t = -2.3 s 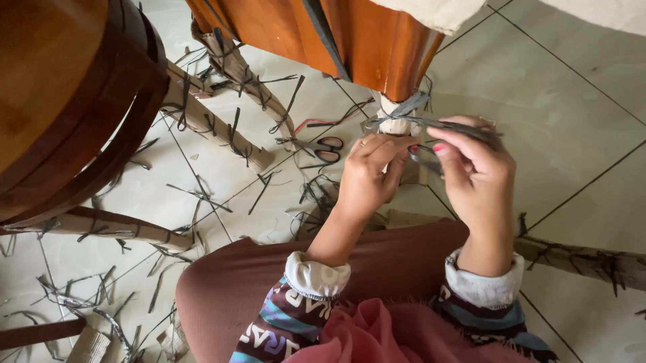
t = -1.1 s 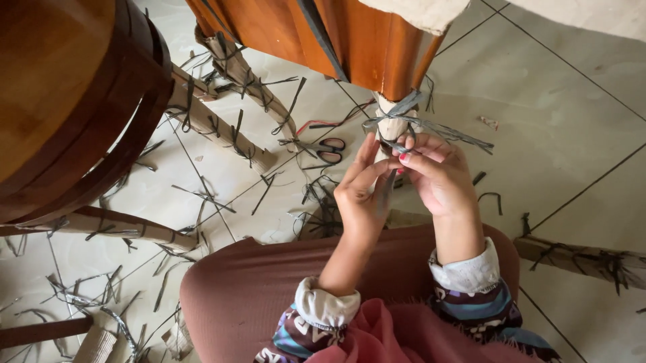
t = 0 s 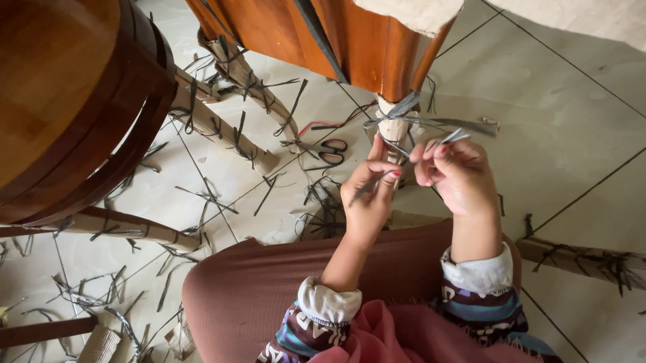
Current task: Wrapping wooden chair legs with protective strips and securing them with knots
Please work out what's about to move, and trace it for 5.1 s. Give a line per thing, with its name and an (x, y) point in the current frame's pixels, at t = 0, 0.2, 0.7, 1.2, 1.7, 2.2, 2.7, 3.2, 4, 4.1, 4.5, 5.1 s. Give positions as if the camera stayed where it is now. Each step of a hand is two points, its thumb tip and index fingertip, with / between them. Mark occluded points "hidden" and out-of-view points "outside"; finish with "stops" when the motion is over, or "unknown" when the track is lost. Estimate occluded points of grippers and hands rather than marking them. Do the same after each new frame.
wide gray plastic tying strip: (402, 154) (390, 161) (393, 140) (390, 140) (392, 143) (396, 148) (396, 145) (393, 143) (396, 143) (398, 141) (392, 144) (394, 138)
left hand: (395, 167)/(399, 168) (374, 160)/(376, 164) (343, 129)/(347, 132) (338, 134)/(335, 130) (387, 153)/(390, 150) (400, 146)/(400, 144) (399, 145)/(399, 142) (399, 150)/(394, 143) (390, 150)/(392, 144) (393, 149)/(392, 144) (380, 146)/(381, 144) (370, 136)/(373, 134)
right hand: (438, 144)/(424, 155) (397, 175)/(393, 183) (413, 142)/(408, 146) (405, 142)/(415, 139) (404, 138)/(417, 157) (398, 174)/(407, 189) (404, 147)/(405, 142) (395, 141)/(405, 139) (398, 145)/(401, 148) (400, 147)/(399, 147) (396, 148)/(399, 146) (415, 137)/(416, 153)

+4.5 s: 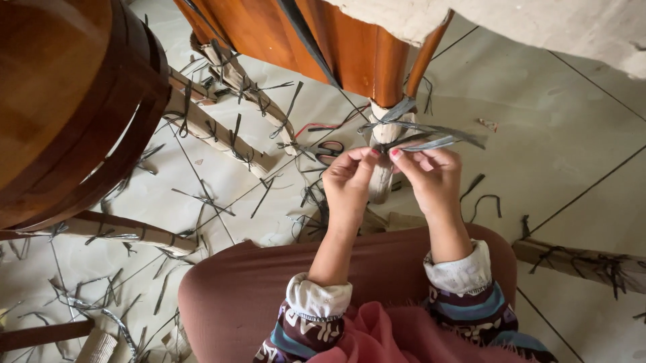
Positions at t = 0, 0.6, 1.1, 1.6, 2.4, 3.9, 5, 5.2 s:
thin dark gray plastic tying strip: hidden hidden hidden (334, 197) (414, 190) (372, 156) (353, 166) (358, 165)
left hand: (374, 150)/(376, 148) (364, 140)/(368, 138) (331, 250)/(326, 256) (332, 249)/(334, 257) (335, 243)/(334, 245) (370, 140)/(374, 138) (346, 154)/(355, 158) (358, 157)/(350, 147)
right hand: (391, 152)/(394, 150) (409, 141)/(411, 156) (356, 213)/(354, 211) (334, 198)/(346, 204) (421, 192)/(413, 194) (379, 155)/(387, 143) (369, 150)/(378, 144) (367, 152)/(380, 143)

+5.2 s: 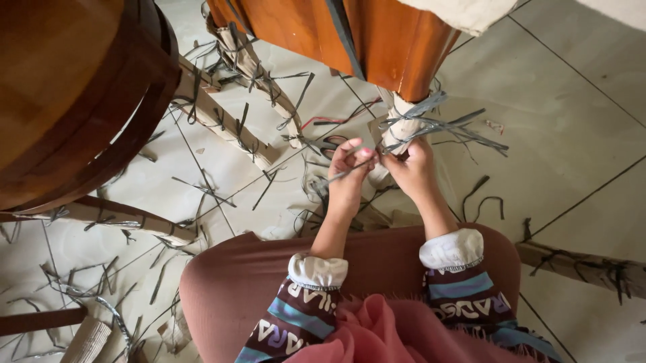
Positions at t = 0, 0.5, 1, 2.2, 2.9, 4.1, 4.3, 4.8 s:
thin dark gray plastic tying strip: (367, 160) (379, 157) (399, 160) (402, 163) (406, 159) (394, 166) stops
left hand: (368, 152)/(360, 142) (381, 159)/(373, 153) (397, 161)/(396, 159) (406, 159)/(408, 157) (410, 157)/(408, 159) (393, 177)/(396, 173) (400, 181)/(406, 176) (395, 182)/(399, 176)
right hand: (377, 147)/(392, 139) (379, 154)/(391, 143) (398, 157)/(405, 152) (405, 164)/(416, 188) (408, 154)/(411, 150) (397, 158)/(404, 166) (392, 158)/(399, 168) (417, 157)/(405, 168)

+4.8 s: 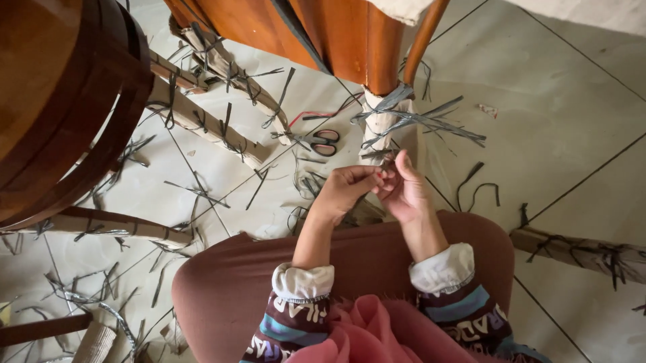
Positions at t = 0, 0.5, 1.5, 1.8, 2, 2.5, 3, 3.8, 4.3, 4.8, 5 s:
thin dark gray plastic tying strip: (383, 157) (379, 160) (372, 156) (375, 157) (375, 158) (376, 156) (374, 155) (380, 153) (381, 152) (377, 146) (377, 148)
left hand: (380, 176)/(385, 170) (354, 152)/(354, 148) (346, 145)/(353, 153) (375, 150)/(371, 152) (376, 155)/(371, 151) (376, 156)/(377, 152) (377, 157)/(377, 154) (372, 162)/(375, 151) (376, 157)/(373, 153) (359, 144)/(361, 142) (347, 170)/(345, 150)
right hand: (403, 149)/(392, 161) (423, 151)/(415, 157) (380, 158)/(386, 152) (385, 161)/(385, 161) (379, 171)/(379, 171) (385, 158)/(389, 152) (379, 156)/(390, 149) (382, 158)/(389, 148) (380, 159)/(390, 149) (396, 143)/(411, 144) (386, 193)/(383, 181)

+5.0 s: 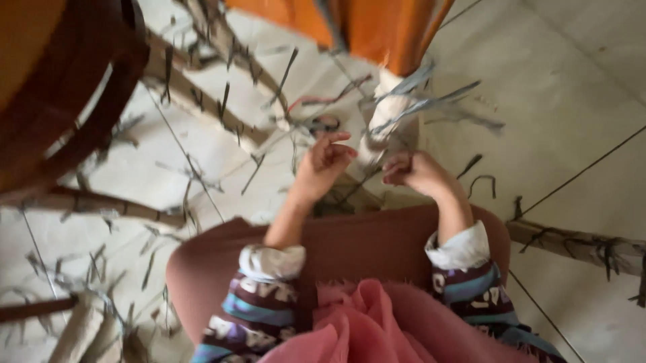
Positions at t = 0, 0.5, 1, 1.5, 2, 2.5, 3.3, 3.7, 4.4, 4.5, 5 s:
thin dark gray plastic tying strip: hidden hidden (324, 187) (329, 183) (356, 181) (375, 172) (400, 144) (389, 161) (382, 169) (382, 159) (380, 157)
left hand: (350, 157)/(348, 136) (329, 238)/(325, 240) (329, 227)/(327, 232) (334, 193)/(332, 178) (322, 176)/(327, 183) (334, 201)/(338, 192) (353, 145)/(354, 137) (383, 162)/(375, 157) (375, 157)/(375, 154) (375, 158)/(375, 153) (370, 162)/(372, 160)
right hand: (387, 182)/(385, 170) (349, 195)/(340, 192) (325, 188)/(326, 182) (330, 176)/(328, 174) (393, 178)/(395, 174) (446, 121)/(447, 113) (391, 129)/(389, 131) (391, 158)/(388, 160) (378, 178)/(381, 168) (379, 167)/(388, 152) (373, 155)/(378, 147)

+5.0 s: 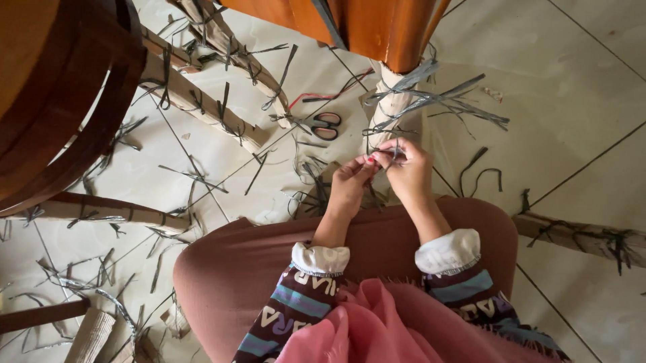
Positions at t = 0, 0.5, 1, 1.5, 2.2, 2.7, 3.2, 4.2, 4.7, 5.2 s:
thin dark gray plastic tying strip: (384, 154) (381, 164) (377, 158) (379, 157) (382, 156) (380, 154) (380, 152) (375, 162) (371, 149) (373, 149)
left hand: (374, 159)/(376, 157) (375, 162)/(375, 161) (358, 160)/(354, 154) (353, 142)/(344, 130) (345, 135)/(339, 120) (370, 149)/(368, 144) (370, 147)/(369, 143) (371, 148)/(365, 140) (370, 151)/(370, 146) (368, 143)/(367, 147)
right hand: (376, 152)/(382, 143) (377, 153)/(376, 162) (396, 141)/(400, 151) (387, 158)/(391, 154) (389, 161)/(386, 158) (382, 166)/(382, 162) (384, 164)/(385, 162) (363, 194)/(367, 179) (373, 151)/(374, 151) (372, 152)/(374, 148)

